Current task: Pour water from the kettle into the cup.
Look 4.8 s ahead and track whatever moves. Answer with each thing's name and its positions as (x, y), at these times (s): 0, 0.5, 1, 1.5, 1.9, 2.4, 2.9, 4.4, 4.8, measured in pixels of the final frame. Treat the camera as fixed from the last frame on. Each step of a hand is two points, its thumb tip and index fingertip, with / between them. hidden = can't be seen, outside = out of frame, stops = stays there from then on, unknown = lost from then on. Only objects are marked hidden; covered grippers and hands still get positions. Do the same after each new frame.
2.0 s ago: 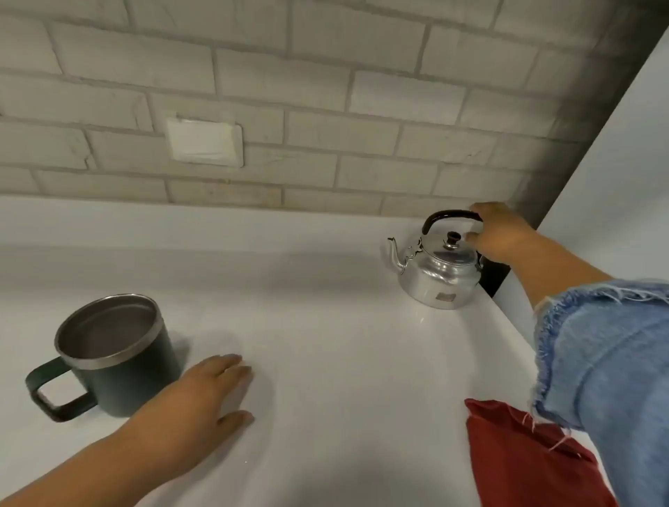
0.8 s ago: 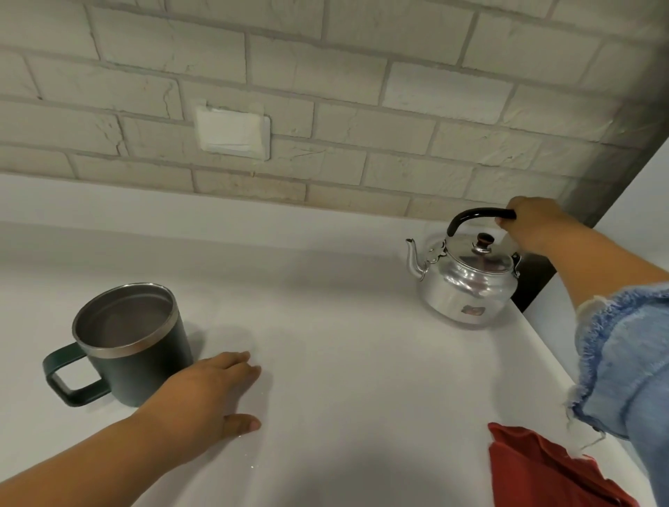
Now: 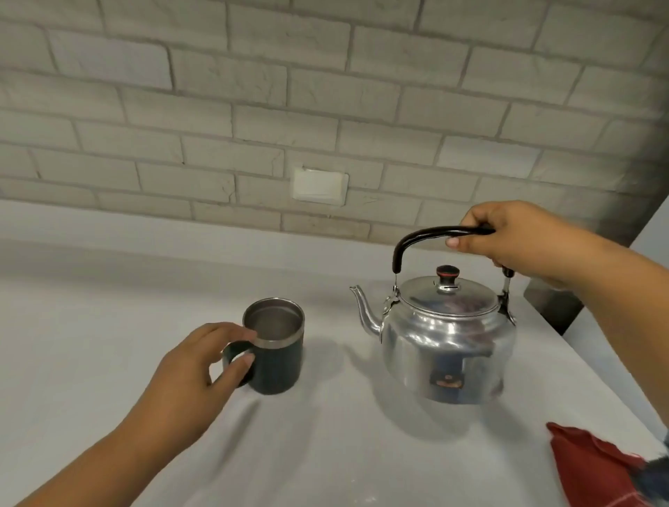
silver kettle with black handle: (447, 340) (392, 341) (391, 338) (405, 333) (410, 330) (418, 325) (420, 320) (417, 297) (414, 293)
left hand: (253, 356)/(262, 337) (241, 350)/(246, 341) stops
right hand: (444, 243)/(463, 247) (347, 240)/(335, 235) (330, 242)/(317, 237) (330, 235)/(322, 231) (327, 232)/(319, 230) (323, 227)/(317, 227) (320, 225)/(315, 223) (309, 227)/(304, 224) (303, 231)/(297, 229)

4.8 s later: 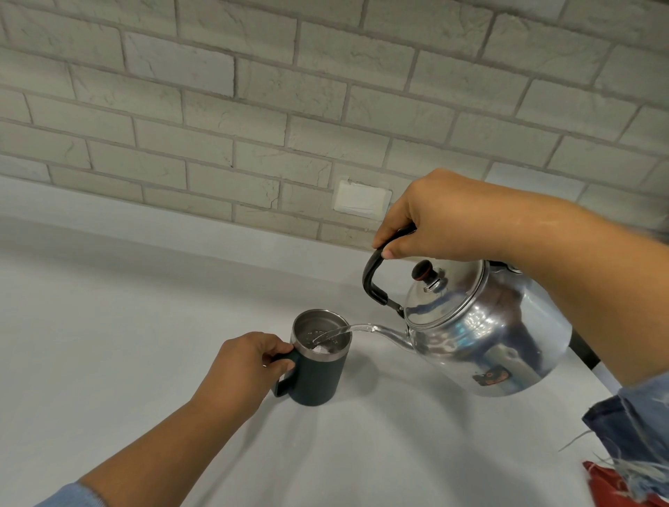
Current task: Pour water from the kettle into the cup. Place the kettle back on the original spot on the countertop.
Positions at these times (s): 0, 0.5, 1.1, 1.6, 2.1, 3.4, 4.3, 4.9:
silver kettle with black handle: (485, 324) (481, 321) (479, 321) (467, 337) (453, 367) (554, 335) (539, 325) (539, 325)
left hand: (288, 362)/(293, 350) (288, 362)/(293, 350) (288, 361)/(293, 349) (288, 362)/(294, 348) (288, 362)/(293, 350) (406, 378)/(417, 371) (393, 382)/(387, 362) (401, 373)/(393, 364)
right hand: (377, 252)/(369, 249) (374, 253)/(366, 248) (372, 253)/(364, 249) (391, 251)/(379, 246) (441, 274)/(443, 278) (560, 293)/(566, 295) (555, 316)/(557, 309) (556, 338)/(554, 319)

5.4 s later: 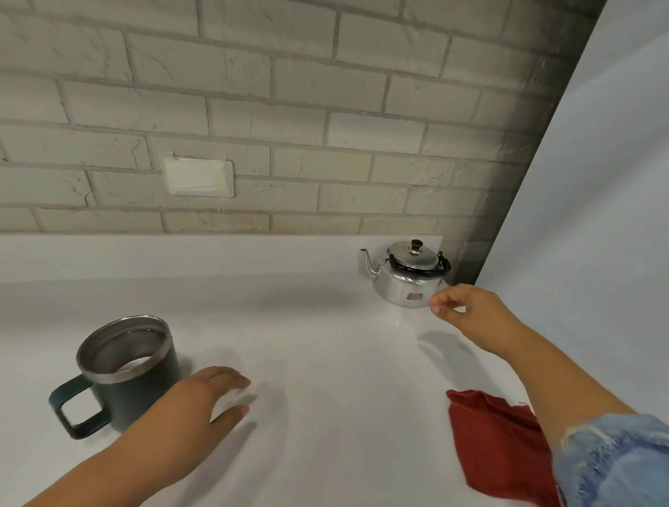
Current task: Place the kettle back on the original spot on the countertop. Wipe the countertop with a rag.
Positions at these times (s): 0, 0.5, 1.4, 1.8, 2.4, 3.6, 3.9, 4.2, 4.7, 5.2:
red rag: (502, 444) (502, 444) (505, 421) (442, 430) (324, 426) (479, 361) (397, 381) (400, 348) (401, 327) (385, 316)
left hand: (253, 400)/(259, 374) (241, 437)/(253, 411) (274, 454)/(288, 438) (365, 454)/(379, 408) (325, 405)/(326, 396) (243, 400)/(256, 394) (246, 405)/(260, 400) (229, 408)/(240, 403) (240, 410)/(250, 377) (239, 418)/(251, 379)
right hand: (431, 310)/(428, 309) (443, 398)/(433, 401) (526, 420)/(514, 421) (491, 372)/(479, 378) (340, 439)/(347, 391) (461, 364)/(466, 346) (377, 388)/(384, 366) (387, 343)/(388, 330) (388, 335)/(391, 318) (376, 322)/(376, 306)

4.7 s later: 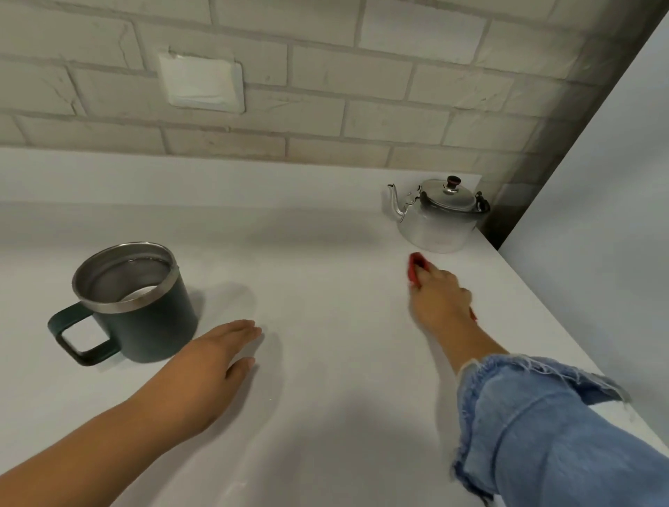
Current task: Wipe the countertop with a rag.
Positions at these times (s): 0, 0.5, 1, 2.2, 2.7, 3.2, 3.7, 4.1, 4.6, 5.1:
red rag: (424, 274) (406, 261) (296, 313) (267, 335) (354, 273) (317, 352) (226, 366) (389, 340) (370, 388) (377, 356)
left hand: (254, 349)/(265, 315) (253, 356)/(265, 317) (241, 364)/(256, 326) (218, 384)/(236, 344) (214, 385)/(234, 346) (147, 405)/(179, 377) (118, 423)/(143, 371) (120, 422)/(145, 368) (117, 418)/(150, 371) (35, 466)/(79, 407)
right hand: (413, 281)/(418, 264) (401, 266)/(401, 250) (305, 313)/(285, 305) (276, 336)/(250, 335) (355, 285)/(345, 267) (310, 327)/(283, 316) (232, 378)/(206, 349) (383, 312)/(373, 296) (372, 420)/(355, 374) (367, 377)/(368, 341)

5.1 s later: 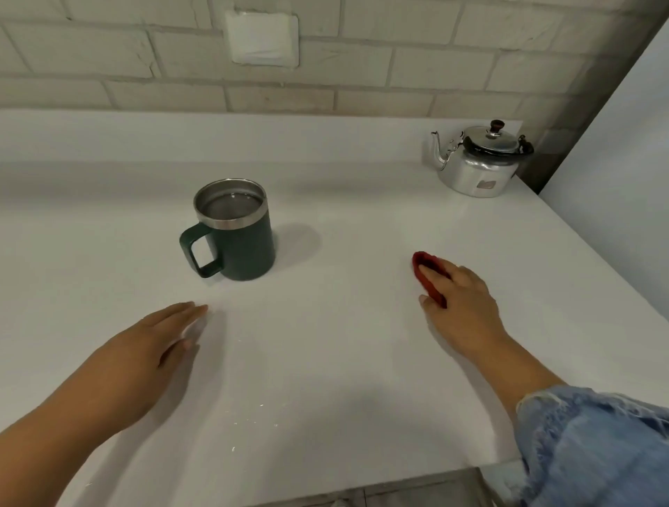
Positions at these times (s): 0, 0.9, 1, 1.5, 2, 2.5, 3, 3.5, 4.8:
red rag: (432, 277) (393, 242) (351, 248) (213, 331) (390, 320) (183, 366) (287, 287) (242, 363) (205, 363)
left hand: (189, 340)/(207, 305) (95, 381)/(111, 329) (94, 380)/(110, 329) (94, 381)/(115, 333) (96, 393)/(106, 340) (10, 422)/(4, 360) (12, 420)/(5, 356) (26, 408)/(30, 351) (215, 395)/(236, 357)
right hand: (425, 294)/(423, 266) (385, 260)/(388, 238) (349, 266)/(346, 242) (227, 329)/(194, 310) (386, 344)/(374, 310) (186, 351)/(182, 314) (280, 313)/(279, 277) (235, 334)/(234, 299) (326, 326)/(334, 301)

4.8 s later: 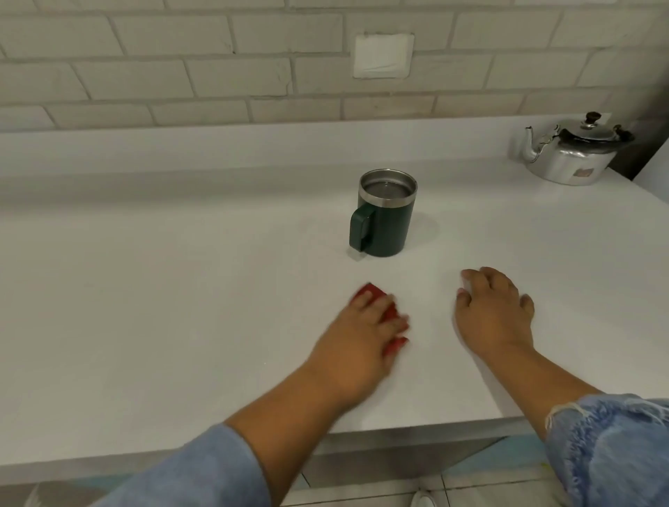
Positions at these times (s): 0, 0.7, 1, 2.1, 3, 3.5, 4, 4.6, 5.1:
red rag: (385, 315) (385, 347) (259, 326) (311, 295) (204, 238) (187, 229) (172, 221) (211, 193) (123, 256)
left hand: (402, 338)/(407, 311) (395, 384)/(407, 346) (272, 349)/(281, 324) (202, 271)/(202, 258) (49, 285)/(40, 284) (57, 315)/(54, 299) (41, 300)/(43, 289) (31, 287)/(38, 279) (28, 284)/(33, 265)
right hand: (468, 292)/(466, 272) (469, 291)/(468, 274) (466, 290)/(466, 273) (294, 302)/(314, 256) (209, 234)/(191, 221) unknown

